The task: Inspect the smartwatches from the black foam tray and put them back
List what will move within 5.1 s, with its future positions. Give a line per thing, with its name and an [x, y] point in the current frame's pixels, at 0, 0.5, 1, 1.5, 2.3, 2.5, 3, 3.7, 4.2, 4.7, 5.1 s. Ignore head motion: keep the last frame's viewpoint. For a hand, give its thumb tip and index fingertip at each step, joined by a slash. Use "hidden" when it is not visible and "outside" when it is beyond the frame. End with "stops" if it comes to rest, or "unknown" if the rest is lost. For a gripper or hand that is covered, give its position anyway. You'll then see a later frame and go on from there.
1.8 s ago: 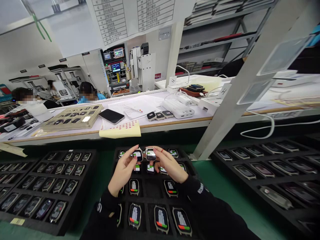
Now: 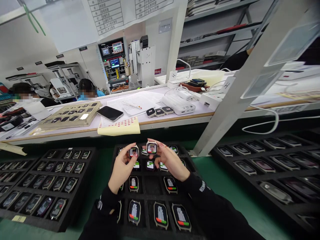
smartwatch with lit screen: [134, 152] [133, 152] [127, 154] [120, 161] hidden hidden hidden hidden hidden hidden hidden
smartwatch with silver case: [152, 148] [154, 146] [154, 148] [168, 132] [190, 99] [190, 101] [190, 97] [184, 102] [153, 139] [155, 139] [156, 138]
left hand: [136, 154]/[135, 144] [137, 155]/[135, 144] [129, 152]/[130, 148] [124, 157]/[126, 159] [122, 158]/[123, 161] stops
right hand: [158, 143]/[148, 140] [162, 141]/[151, 137] [161, 142]/[150, 139] [175, 128]/[164, 124] [200, 92]/[187, 91] [198, 93]/[186, 91] [200, 90]/[185, 88] [193, 95]/[180, 92] [158, 134]/[149, 131] [161, 135]/[150, 133] [163, 133]/[152, 130]

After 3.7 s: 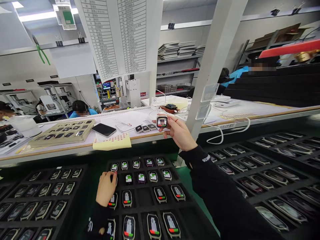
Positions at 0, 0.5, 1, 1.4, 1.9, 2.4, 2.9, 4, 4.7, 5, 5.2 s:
smartwatch with silver case: [162, 122] [143, 151] [145, 151] [145, 149] [150, 130] [151, 111] [151, 110] [147, 129] [155, 127] [136, 147] [130, 158]
left hand: [115, 173]/[115, 175] [115, 174]/[116, 176] [116, 173]/[116, 176] [116, 173]/[116, 176] [116, 174]/[116, 177] [116, 174]/[116, 177] [115, 174]/[116, 177] [116, 175]/[116, 177] [116, 173]/[116, 175] [127, 167]/[118, 152] [132, 168]/[124, 150]
right hand: [165, 118]/[158, 116] [146, 146]/[139, 145] [148, 147]/[141, 146] [150, 145]/[142, 144] [154, 126]/[146, 124] [153, 106]/[148, 106] [152, 105]/[149, 106] [151, 125]/[145, 124] [160, 123]/[151, 122] [140, 142]/[132, 142] [132, 152]/[126, 154]

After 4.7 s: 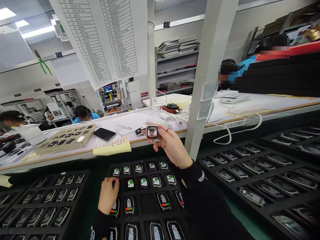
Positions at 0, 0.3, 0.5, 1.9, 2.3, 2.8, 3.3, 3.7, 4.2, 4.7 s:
smartwatch with silver case: [152, 132] [134, 153] [129, 164] [128, 173] [110, 141] [103, 131] [106, 132] [119, 146] [138, 173] [137, 173]
clear protective screen film: hidden hidden hidden hidden [127, 174] [128, 178] [128, 180] [135, 169] [141, 166] [147, 164]
left hand: [118, 179]/[118, 180] [125, 173]/[117, 157] [130, 175]/[123, 155] [130, 181]/[126, 163] [112, 148]/[108, 136] [105, 136]/[102, 124] [107, 138]/[104, 125] [120, 153]/[118, 137] [139, 180]/[138, 162] [138, 181]/[135, 163]
right hand: [156, 128]/[148, 126] [135, 148]/[129, 148] [128, 159]/[124, 160] [136, 169]/[134, 174] [135, 172]/[135, 176] [132, 178]/[129, 171] [132, 178]/[127, 179] [140, 170]/[133, 164] [142, 175]/[137, 164] [148, 162]/[147, 154]

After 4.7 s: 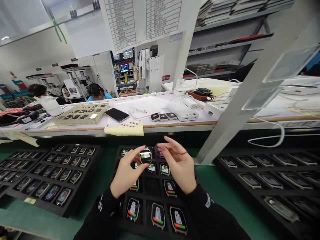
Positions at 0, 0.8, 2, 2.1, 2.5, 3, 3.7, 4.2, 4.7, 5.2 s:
smartwatch with silver case: [146, 157] [148, 161] [148, 160] [148, 159] [149, 160] [152, 166] [153, 186] stops
smartwatch with green and white screen: [137, 166] [137, 166] [137, 166] [137, 166] [137, 166] [137, 166] [137, 166] [139, 166] [139, 162] [143, 159]
smartwatch with green and white screen: [182, 170] [182, 170] [182, 170] [182, 170] [182, 170] [182, 170] [182, 170] [182, 170] [179, 161] [157, 162]
clear protective screen film: [160, 149] [148, 158] [148, 158] hidden hidden hidden hidden hidden hidden hidden
left hand: [146, 164]/[146, 146] [149, 168]/[148, 149] [149, 167]/[149, 150] [148, 167]/[149, 150] [150, 169]/[149, 151] [142, 168]/[142, 152] [138, 161]/[139, 162] [138, 158]/[140, 161] [140, 154]/[141, 156] [142, 155]/[145, 152]
right hand: [161, 148]/[161, 140] [151, 153]/[151, 156] [149, 157]/[142, 153] [148, 161]/[141, 152] [151, 160]/[143, 154] [151, 173]/[146, 156] [176, 167]/[175, 170] [183, 162]/[182, 165] [177, 150]/[179, 158] [156, 158]/[154, 156]

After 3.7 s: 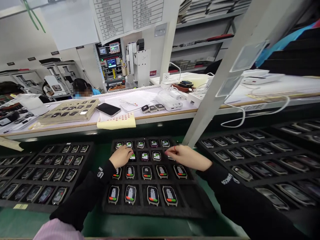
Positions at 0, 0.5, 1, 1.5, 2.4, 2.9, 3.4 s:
smartwatch with green and white screen: [132, 156] [134, 156] [135, 152] [138, 148] [143, 150] stops
smartwatch with green and white screen: [171, 155] [171, 155] [169, 147] [150, 150] [152, 151] stops
left hand: [132, 152]/[133, 153] [132, 149]/[134, 152] [134, 144]/[134, 147] [136, 144]/[138, 142] [144, 156]/[143, 144] [140, 151]/[142, 145] [141, 151]/[143, 146]
right hand: [166, 152]/[166, 156] [172, 148]/[171, 151] [166, 137]/[168, 144] [149, 146]/[146, 144] [150, 151]/[147, 146] stops

